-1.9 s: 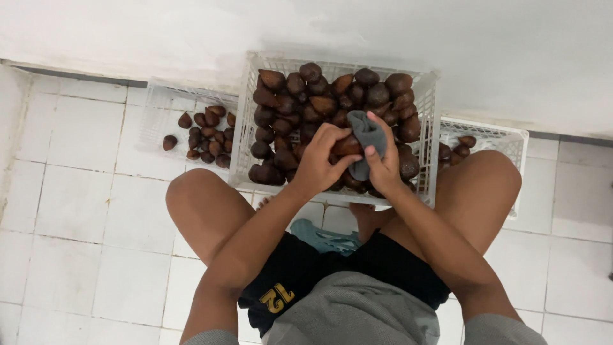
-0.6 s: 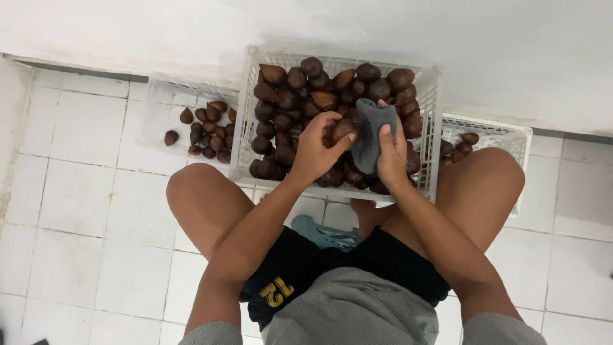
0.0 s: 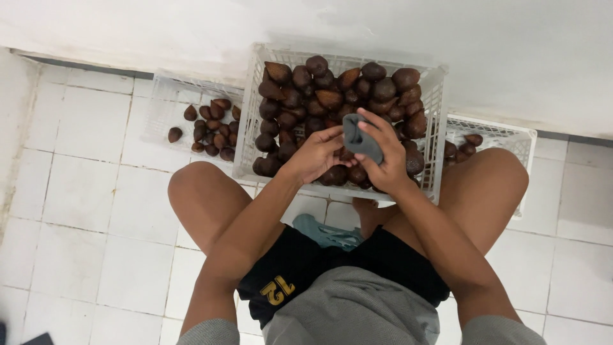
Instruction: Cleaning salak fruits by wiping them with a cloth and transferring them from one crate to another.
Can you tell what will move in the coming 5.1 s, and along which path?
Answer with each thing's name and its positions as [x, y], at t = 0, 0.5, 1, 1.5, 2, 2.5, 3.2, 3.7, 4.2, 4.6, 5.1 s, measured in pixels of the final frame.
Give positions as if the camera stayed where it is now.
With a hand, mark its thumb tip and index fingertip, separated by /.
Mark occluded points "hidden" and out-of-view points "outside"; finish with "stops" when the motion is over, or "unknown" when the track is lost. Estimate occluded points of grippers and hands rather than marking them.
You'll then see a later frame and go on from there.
gray cloth: [360, 138] [375, 138] [386, 130] [382, 135] [389, 129] [378, 129] [382, 126] [370, 133] [381, 126] [383, 131] [369, 139]
large brown salak fruit: [347, 149] [358, 135] [353, 134] [348, 135] [343, 137] [342, 140] [344, 144] stops
left hand: [348, 136]/[357, 130] [354, 136]/[360, 132] [357, 142]/[355, 118] [360, 144]/[354, 119] [355, 144]/[349, 120] [354, 147]/[348, 125] [359, 149]/[353, 130] stops
right hand: [354, 154]/[359, 121] [379, 120]/[374, 106] [391, 118]/[389, 98] [367, 133]/[379, 117] [382, 123]/[375, 120] [368, 134]/[361, 132] [375, 130]/[370, 129] [361, 143]/[360, 142] [372, 134]/[375, 135] [371, 135]/[371, 131] [360, 146]/[367, 144]

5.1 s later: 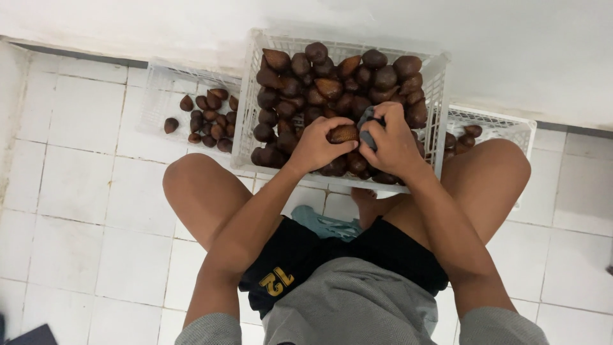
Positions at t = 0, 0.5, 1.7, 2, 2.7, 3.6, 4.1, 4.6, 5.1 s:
gray cloth: [369, 127] [389, 120] [384, 117] [381, 119] [394, 116] [381, 124] [382, 129] [376, 126] [372, 136]
large brown salak fruit: [343, 134] [346, 132] [345, 124] [346, 125] [348, 125] [347, 123] [350, 125] [351, 122] [337, 107]
left hand: [356, 142]/[352, 121] [356, 139]/[354, 120] [358, 133]/[351, 105] [358, 135]/[351, 107] [360, 139]/[350, 106] [359, 135]/[349, 107] [356, 138]/[353, 110] [361, 137]/[351, 107] [334, 113]/[331, 94]
right hand: [360, 135]/[367, 133] [387, 109]/[391, 94] [369, 121]/[368, 118] [366, 122]/[365, 119] [388, 116]/[388, 120] [365, 121]/[367, 117] [369, 125]/[373, 128] [371, 115]/[373, 103] [363, 140]/[362, 132]

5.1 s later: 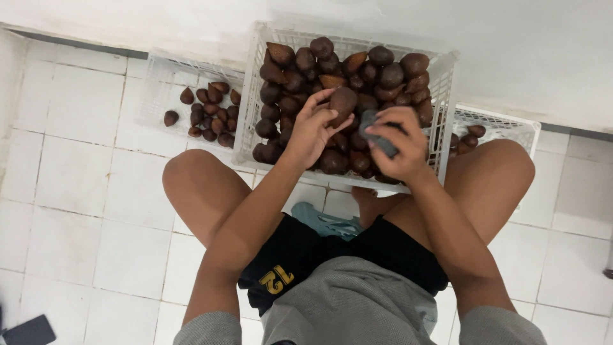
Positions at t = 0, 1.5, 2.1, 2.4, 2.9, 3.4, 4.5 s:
gray cloth: [377, 134] [388, 134] [386, 128] [386, 128] [388, 128] [385, 122] [394, 120]
large brown salak fruit: [342, 103] [360, 110] [355, 114] [354, 115] [347, 115] [349, 116] [352, 125]
left hand: [339, 110]/[336, 90] [355, 120]/[353, 92] [346, 114]/[350, 101] [347, 114]/[349, 104] [349, 117]/[348, 99] [360, 125]/[343, 115] [360, 136]/[345, 114]
right hand: [368, 138]/[367, 131] [386, 124]/[380, 118] [388, 114]/[386, 107] [388, 113]/[385, 106] [390, 113]/[387, 106] [375, 121]/[373, 115] [385, 121]/[377, 114]

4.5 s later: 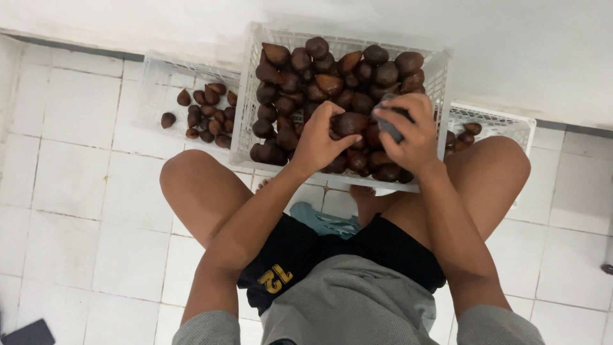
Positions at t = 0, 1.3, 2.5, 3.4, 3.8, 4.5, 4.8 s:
gray cloth: [391, 118] [387, 126] [391, 129] [372, 121] [385, 117] [373, 126] [374, 126]
large brown salak fruit: [350, 124] [353, 127] [343, 111] [343, 115] [333, 116] [330, 128] [331, 131]
left hand: [358, 135]/[342, 113] [354, 136]/[361, 116] [347, 125]/[340, 96] [335, 107]/[339, 112] [323, 109]/[336, 111] [328, 108]/[346, 119] [330, 109]/[347, 125]
right hand: [382, 119]/[374, 112] [384, 118]/[379, 109] [389, 111]/[383, 104] [357, 132]/[357, 120] [377, 115]/[373, 110] [362, 128]/[359, 124] [363, 127]/[360, 123]

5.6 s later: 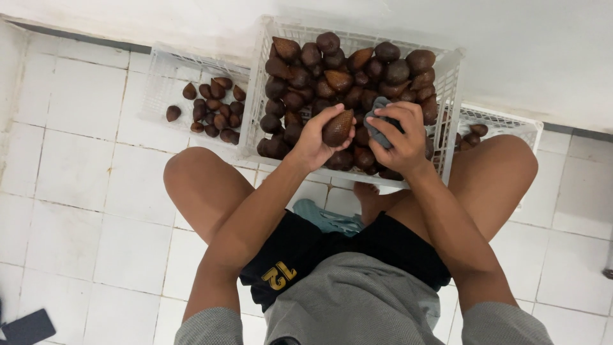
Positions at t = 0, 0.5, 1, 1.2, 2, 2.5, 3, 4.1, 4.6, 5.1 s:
gray cloth: [379, 123] [385, 126] [357, 134] [316, 117] [189, 102] hidden hidden [399, 96] [418, 118] [425, 112]
large brown salak fruit: [337, 127] [339, 118] [322, 99] [283, 76] hidden hidden hidden hidden hidden hidden
left hand: [342, 104]/[355, 121] [347, 111]/[346, 109] [322, 103]/[320, 85] [284, 83]/[270, 59] [60, 87]/[51, 85] [51, 50]/[53, 44] [57, 48]/[60, 43] [251, 64]/[267, 69] [322, 124]/[318, 109] [355, 122]/[347, 101]
right hand: [369, 125]/[367, 120] [408, 101]/[397, 93] [343, 115]/[347, 89] [292, 103]/[300, 68] [152, 100]/[168, 100] [189, 98]/[183, 79] [134, 50]/[108, 40] [385, 99]/[400, 82] [433, 92]/[440, 92] [436, 91]/[445, 82]

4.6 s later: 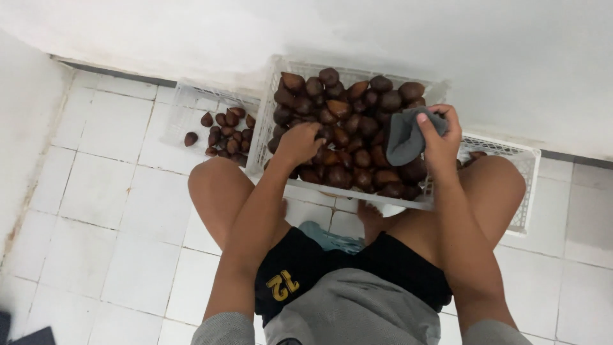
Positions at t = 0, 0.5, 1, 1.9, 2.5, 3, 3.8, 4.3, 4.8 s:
gray cloth: [409, 135] [413, 129] [363, 137] [372, 141] [382, 141] [373, 144] [371, 149] [372, 144] [385, 140]
small brown salak fruit: hidden [347, 129] [347, 137] [357, 131] [358, 136] [353, 130] [351, 128] [356, 135] [360, 139]
left hand: [322, 141]/[319, 128] [351, 138]/[345, 120] [356, 144]/[359, 127] [355, 140]/[358, 126] [354, 142]/[358, 121] [352, 136]/[358, 114] [350, 137]/[353, 115] [355, 144]/[361, 124] [360, 143]/[364, 126]
right hand: [421, 111]/[428, 112] [422, 110]/[430, 102] [355, 145]/[359, 137] [361, 148]/[365, 139] [387, 121]/[385, 118] [359, 148]/[366, 137] [357, 150]/[367, 135] [358, 144]/[360, 142] [375, 136]/[379, 126]

